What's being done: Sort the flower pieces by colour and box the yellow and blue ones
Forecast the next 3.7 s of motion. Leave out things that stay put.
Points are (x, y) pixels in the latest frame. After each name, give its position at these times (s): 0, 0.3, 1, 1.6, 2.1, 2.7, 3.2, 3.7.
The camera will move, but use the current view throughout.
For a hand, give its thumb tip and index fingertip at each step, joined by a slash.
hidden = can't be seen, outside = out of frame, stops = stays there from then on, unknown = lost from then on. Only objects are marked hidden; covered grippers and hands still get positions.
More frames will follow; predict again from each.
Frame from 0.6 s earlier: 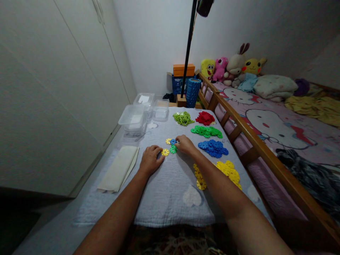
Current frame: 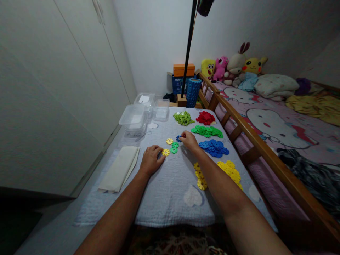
blue flower piece: (179, 139) (201, 139) hidden hidden hidden hidden hidden hidden
green flower piece: (175, 145) (175, 145) (175, 145) (175, 145) (175, 145) (197, 129) hidden hidden
right hand: (181, 138)/(180, 138) (203, 139)/(201, 138) (211, 141)/(209, 140) (198, 140)/(196, 139) (175, 149)/(175, 144) (197, 132)/(198, 131) (212, 129)/(213, 128) unknown

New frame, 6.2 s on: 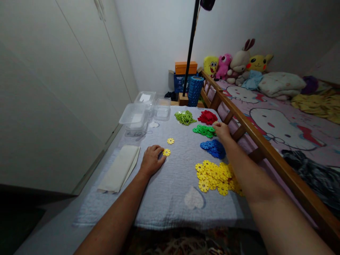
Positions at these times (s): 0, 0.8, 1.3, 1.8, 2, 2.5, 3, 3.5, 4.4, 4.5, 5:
yellow flower piece: (171, 141) (170, 141) (199, 144) (224, 168) hidden hidden hidden hidden hidden hidden hidden
yellow flower piece: (167, 152) (167, 152) (167, 152) (167, 152) (167, 152) (167, 152) (167, 152) (168, 154) (215, 168) hidden hidden
right hand: (211, 127)/(211, 126) (170, 142)/(171, 139) (199, 145)/(198, 142) (224, 166)/(221, 164) (216, 168)/(214, 167) (208, 168)/(205, 166) (171, 158)/(170, 153) (172, 153)/(170, 152) (215, 170)/(213, 168) (216, 169)/(213, 168) (190, 173)/(188, 171)

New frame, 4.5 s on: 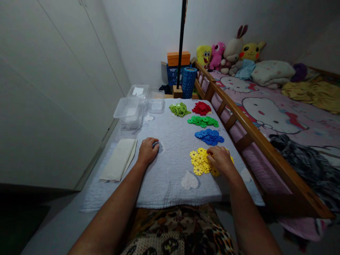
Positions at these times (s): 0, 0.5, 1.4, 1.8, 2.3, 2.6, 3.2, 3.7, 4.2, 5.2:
clear plastic container: (129, 112) (129, 112) (129, 112) (129, 112) (129, 112) (128, 114) (127, 111) (162, 140) (170, 148) (175, 147)
clear plastic lid: (127, 108) (127, 108) (127, 108) (127, 108) (127, 108) (127, 110) (126, 107) (162, 136) (170, 144) (175, 144)
left hand: (158, 145)/(159, 142) (158, 145)/(159, 143) (159, 145)/(160, 143) (159, 145)/(160, 142) (121, 120)/(109, 114) (117, 115)/(113, 117) (115, 116)/(111, 117) (153, 146)/(148, 149) (162, 153)/(157, 150) (174, 161)/(162, 140)
right hand: (209, 155)/(207, 154) (185, 160)/(184, 158) (169, 164)/(168, 164) (169, 163)/(168, 164) (170, 163)/(168, 165) (170, 164)/(168, 165) (170, 164)/(168, 165) (177, 156)/(181, 145) (181, 153)/(183, 145) (180, 131)/(180, 127)

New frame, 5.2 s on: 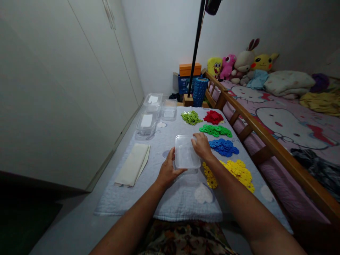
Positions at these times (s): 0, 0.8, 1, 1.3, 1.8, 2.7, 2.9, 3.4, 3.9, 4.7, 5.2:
left hand: (186, 169)/(175, 147) (187, 169)/(176, 147) (186, 168)/(176, 147) (186, 169)/(176, 147) (186, 170)/(178, 147) (185, 168)/(177, 147) (185, 167)/(177, 147) (183, 165)/(177, 155) (177, 158)/(174, 160) (178, 158)/(175, 160) (177, 160)/(172, 161)
right hand: (193, 139)/(192, 135) (195, 138)/(194, 134) (196, 137)/(195, 132) (197, 137)/(196, 131) (197, 139)/(197, 132) (195, 139)/(198, 131) (196, 139)/(198, 133) (193, 140)/(195, 132) (203, 154)/(199, 148) (197, 156)/(192, 153) (193, 157)/(193, 157)

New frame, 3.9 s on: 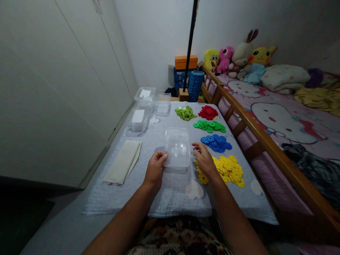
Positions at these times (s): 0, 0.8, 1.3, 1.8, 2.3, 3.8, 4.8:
clear plastic lid: (177, 147) (177, 148) (173, 147) (153, 146) (150, 148) (153, 146) (153, 146)
yellow flower piece: hidden hidden hidden hidden hidden (218, 163) (177, 164)
left hand: (168, 155)/(165, 157) (168, 156)/(165, 157) (167, 158)/(162, 159) (144, 152)/(139, 152) (143, 146)/(139, 142) (166, 159)/(165, 154) (166, 159)/(166, 157)
right hand: (195, 150)/(191, 145) (189, 152)/(185, 149) (185, 154)/(185, 154) (189, 152)/(187, 147) (190, 151)/(190, 142) (214, 164)/(213, 162) (178, 159)/(176, 162)

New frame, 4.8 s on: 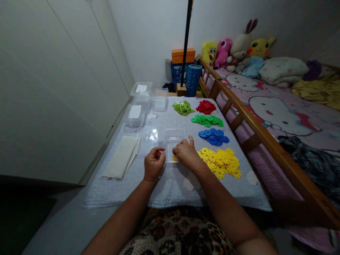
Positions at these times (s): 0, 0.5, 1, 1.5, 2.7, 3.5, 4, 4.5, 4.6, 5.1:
yellow flower piece: hidden hidden (227, 157) (197, 149) (176, 157) stops
yellow flower piece: hidden hidden hidden hidden (222, 157) (206, 151) (171, 158) stops
left hand: (164, 153)/(164, 152) (163, 153)/(163, 151) (164, 152)/(163, 149) (165, 153)/(164, 149) (165, 152)/(161, 141) (166, 152)/(163, 142) stops
right hand: (176, 153)/(175, 157) (222, 153)/(220, 148) (226, 159)/(224, 154) (199, 147)/(199, 148) (221, 164)/(218, 155) (208, 149)/(209, 151) (171, 154)/(169, 155) (206, 149)/(203, 149) (207, 155)/(205, 152) (202, 159)/(201, 155)

